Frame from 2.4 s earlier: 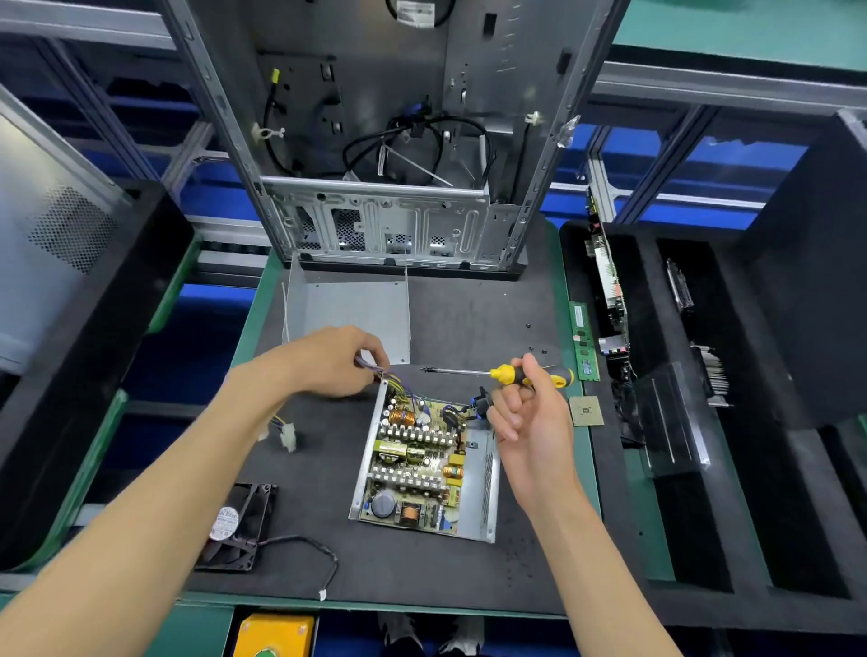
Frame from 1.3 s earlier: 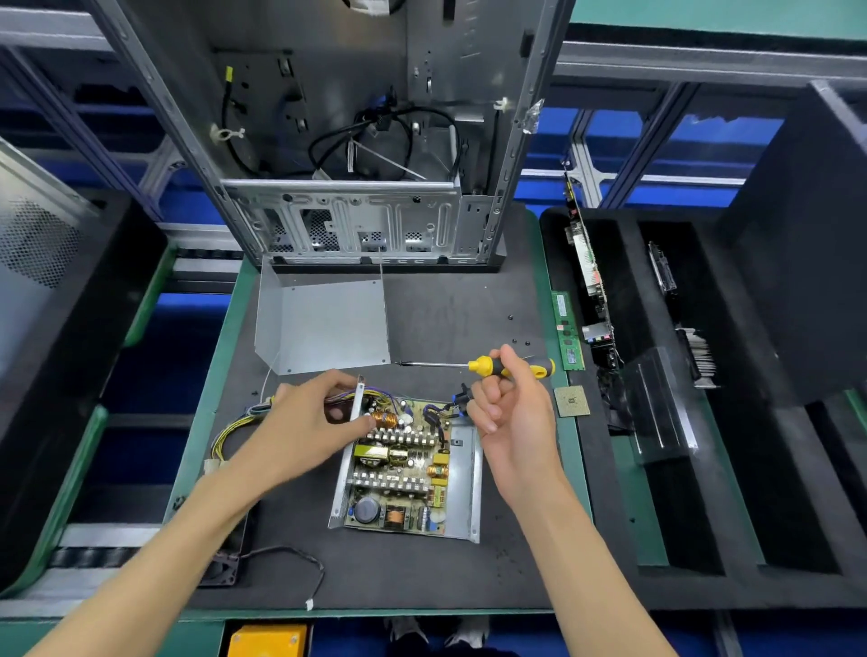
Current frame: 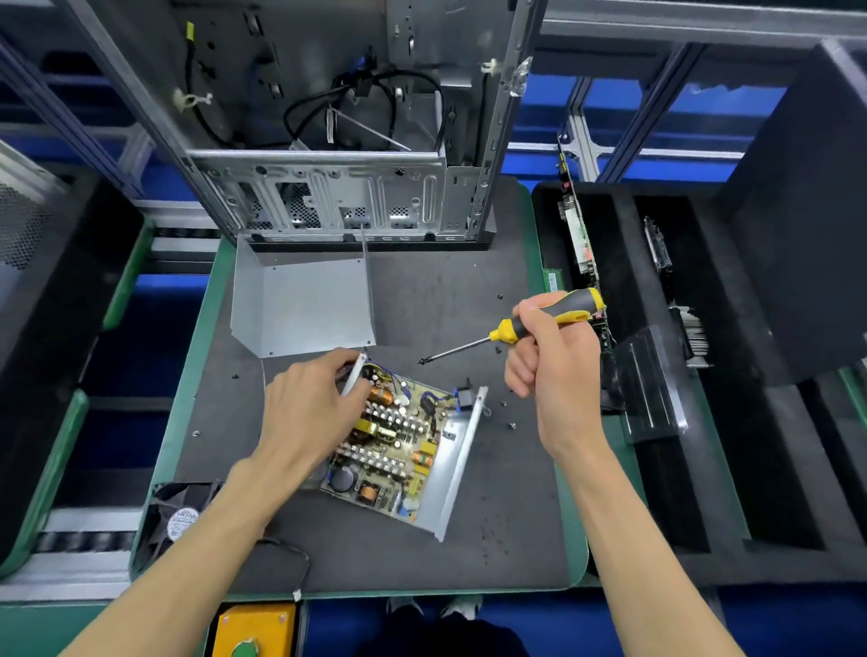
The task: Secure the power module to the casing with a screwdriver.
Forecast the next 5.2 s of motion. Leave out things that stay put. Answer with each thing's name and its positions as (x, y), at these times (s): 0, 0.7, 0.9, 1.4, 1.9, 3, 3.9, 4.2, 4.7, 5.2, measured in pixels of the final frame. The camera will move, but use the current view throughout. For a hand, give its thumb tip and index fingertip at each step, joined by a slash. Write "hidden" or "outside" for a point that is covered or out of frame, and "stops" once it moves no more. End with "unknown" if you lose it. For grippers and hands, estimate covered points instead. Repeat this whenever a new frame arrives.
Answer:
yellow and black screwdriver: (509, 331) (445, 432) (445, 450) (435, 458) (433, 460) (420, 463) (418, 495) (409, 496) stops
open power supply module with circuit board and wires: (396, 447) (386, 422) (389, 419) (390, 418) (390, 418) (379, 434) stops
small black screw: (424, 360) (388, 485) (396, 505) hidden hidden hidden hidden hidden hidden hidden
left hand: (357, 376)/(366, 360) (326, 372)/(321, 356) (325, 372)/(320, 356) (323, 373)/(318, 356) (325, 372)/(320, 358) (445, 473)/(402, 449) (423, 512)/(417, 489) (416, 511)/(406, 490) (406, 529)/(425, 510) (423, 520)/(426, 493)
right hand: (520, 309)/(524, 339) (435, 413)/(441, 427) (423, 445)/(433, 456) (410, 461)/(424, 467) (407, 466)/(420, 473) (410, 493)/(419, 501) (400, 519)/(423, 522) (408, 517)/(406, 536) (388, 513)/(426, 534) (403, 516)/(420, 535)

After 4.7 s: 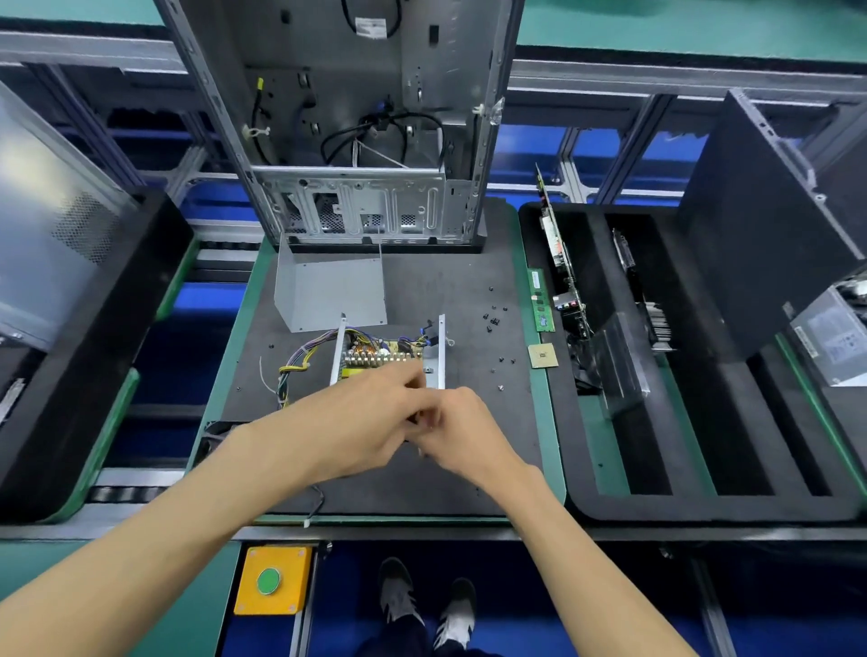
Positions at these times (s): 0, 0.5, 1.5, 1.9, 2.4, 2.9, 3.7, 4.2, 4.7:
yellow and black screwdriver: (412, 406) (410, 407) (410, 395) (499, 350) (658, 384) (652, 376) (590, 357) (532, 359) (471, 360)
small black screw: hidden hidden hidden hidden hidden hidden (527, 343) (450, 356) (382, 358)
left hand: (412, 424)/(426, 414) (424, 415)/(426, 399) (433, 406)/(421, 385) (470, 292)/(472, 304) (506, 349)/(501, 342) (492, 351)/(496, 351) (523, 341)/(527, 344) (442, 355)/(450, 357) (375, 352)/(393, 350)
right hand: (397, 420)/(426, 439) (409, 425)/(422, 441) (408, 415)/(409, 429) (490, 323)/(473, 356) (671, 366)/(645, 372) (664, 359)/(640, 365) (598, 337)/(580, 345) (537, 336)/(515, 349) (482, 338)/(448, 355)

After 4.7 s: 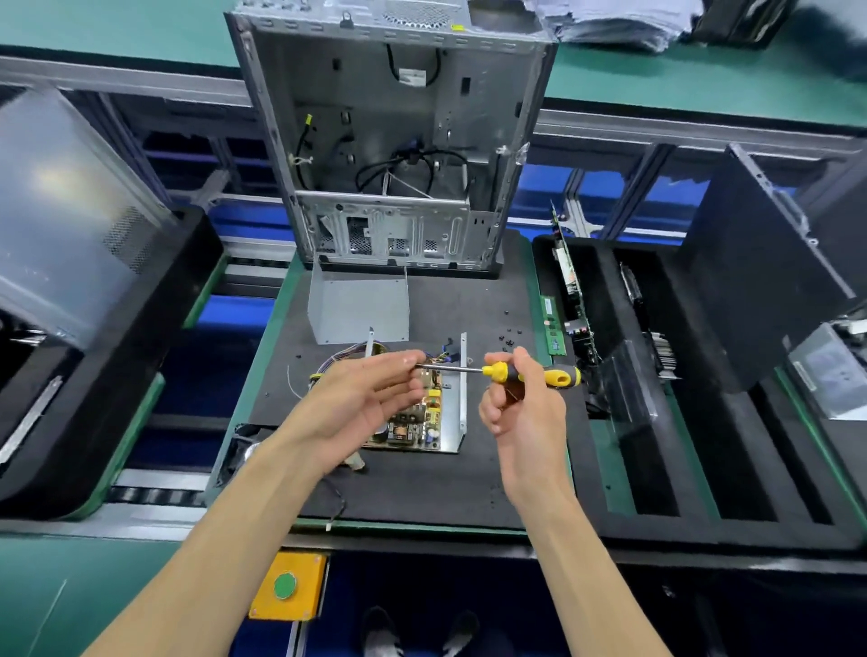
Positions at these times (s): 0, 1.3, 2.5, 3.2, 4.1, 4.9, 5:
yellow and black screwdriver: (500, 371) (430, 411) (439, 415) (425, 413) (391, 411) (377, 403) (377, 413)
small black screw: (419, 366) (365, 377) (372, 374) (357, 427) hidden hidden hidden
left hand: (414, 360)/(428, 360) (360, 374)/(363, 365) (370, 375)/(380, 370) (335, 406)/(339, 398) (338, 417)/(361, 404) (375, 409)/(382, 400) (368, 420)/(391, 409)
right hand: (510, 352)/(480, 364) (438, 403)/(420, 391) (445, 405)/(428, 393) (425, 393)/(421, 415) (365, 415)/(378, 431) (363, 425)/(364, 421) (361, 429)/(372, 430)

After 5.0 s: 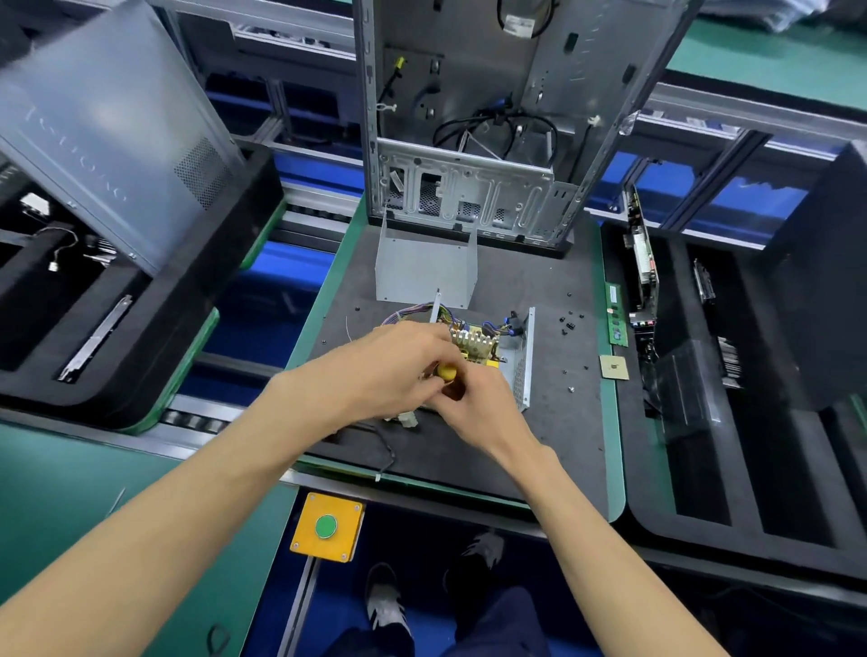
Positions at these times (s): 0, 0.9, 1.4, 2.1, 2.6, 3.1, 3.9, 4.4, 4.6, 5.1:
yellow and black screwdriver: (447, 373) (433, 357) (431, 362) (512, 344) (556, 338) (546, 356) (667, 355) (677, 358) (659, 354) (653, 313)
open power supply module with circuit board and wires: (480, 360) (480, 360) (480, 360) (475, 364) (474, 365) (476, 373) (495, 379) stops
left hand: (441, 377)/(464, 371) (440, 364)/(445, 357) (431, 363)/(446, 367) (447, 307)/(426, 316) (435, 361)/(426, 360) (426, 356)/(435, 357) (568, 340)/(582, 343) (595, 358)/(591, 360) (591, 355)/(586, 356) (590, 310)/(592, 310)
right hand: (424, 387)/(438, 389) (421, 374)/(435, 392) (422, 377)/(434, 394) (489, 332)/(504, 384) (521, 349)/(543, 357) (522, 387)/(549, 387) (662, 328)/(671, 348) (677, 341)/(681, 354) (672, 336)/(672, 346) (661, 299)/(668, 309)

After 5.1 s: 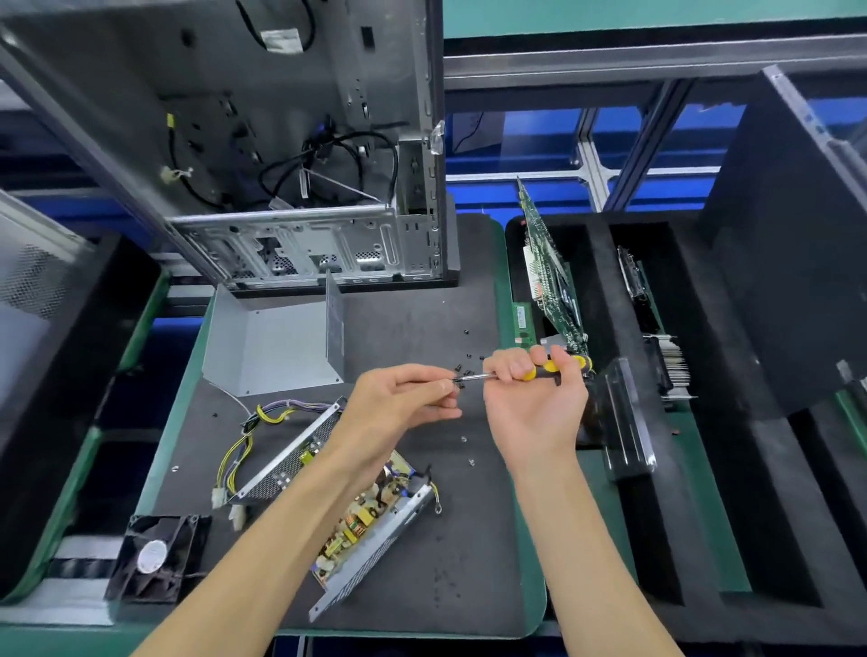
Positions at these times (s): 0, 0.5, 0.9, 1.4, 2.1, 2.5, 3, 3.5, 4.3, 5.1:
yellow and black screwdriver: (530, 371) (499, 367) (490, 380) (457, 397) (456, 413) (458, 413) (459, 413) (461, 415) (469, 373) (410, 361)
open power supply module with circuit board and wires: (339, 501) (339, 501) (339, 501) (334, 501) (341, 499) (342, 498) (343, 499) (341, 499) (357, 502) (355, 498)
small black screw: (458, 379) (423, 378) (418, 393) (389, 422) (391, 438) (390, 438) (392, 437) (392, 439) (405, 397) hidden
left hand: (447, 387)/(453, 383) (413, 380)/(419, 378) (408, 392)/(415, 385) (330, 391)/(314, 414) (375, 385)/(348, 399) (383, 387)/(350, 389) (393, 389)/(376, 386) (347, 390)/(368, 403) (371, 402)/(355, 403) (367, 402)/(357, 404)
right hand: (541, 347)/(541, 367) (507, 344)/(509, 363) (500, 355)/(499, 376) (463, 373)/(462, 391) (461, 386)/(460, 404) (462, 386)/(460, 404) (463, 386)/(462, 403) (466, 388)/(465, 405) (471, 350)/(474, 368) (396, 366)/(402, 372)

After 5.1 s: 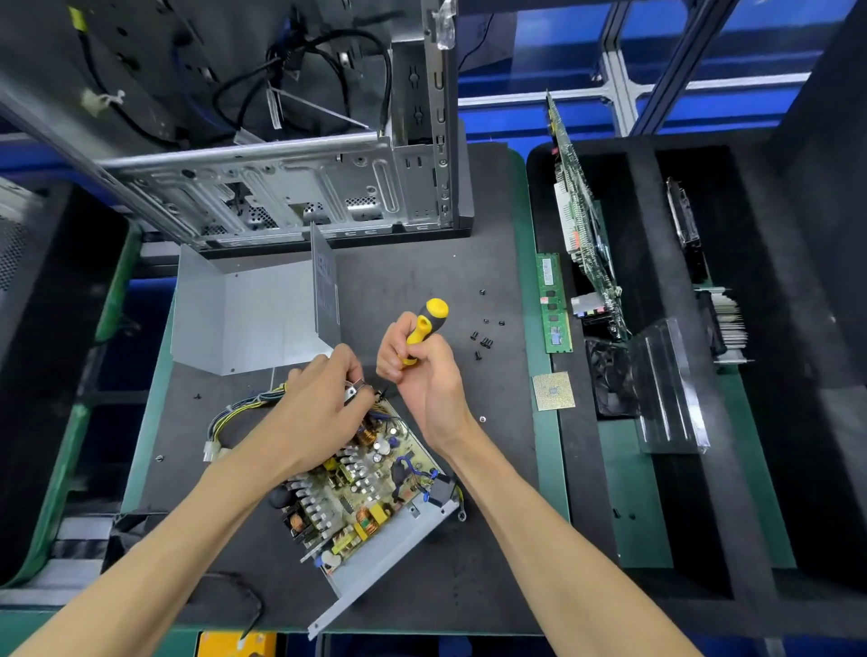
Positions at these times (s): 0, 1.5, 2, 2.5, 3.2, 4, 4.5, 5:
yellow and black screwdriver: (417, 337) (357, 352) (343, 363) (353, 374) (352, 372) (357, 379) (361, 371) (432, 352)
left hand: (368, 382)/(357, 386) (350, 366)/(373, 347) (384, 367)/(346, 344) (360, 387)/(367, 374) (386, 379)/(350, 357) (347, 392)/(358, 397) (382, 395)/(358, 363) (333, 380)/(308, 355)
right hand: (400, 345)/(407, 350) (358, 368)/(361, 361) (345, 385)/(346, 380) (346, 382)/(347, 388) (339, 390)/(343, 401) (337, 392)/(357, 405) (359, 386)/(368, 405) (414, 336)/(412, 361)

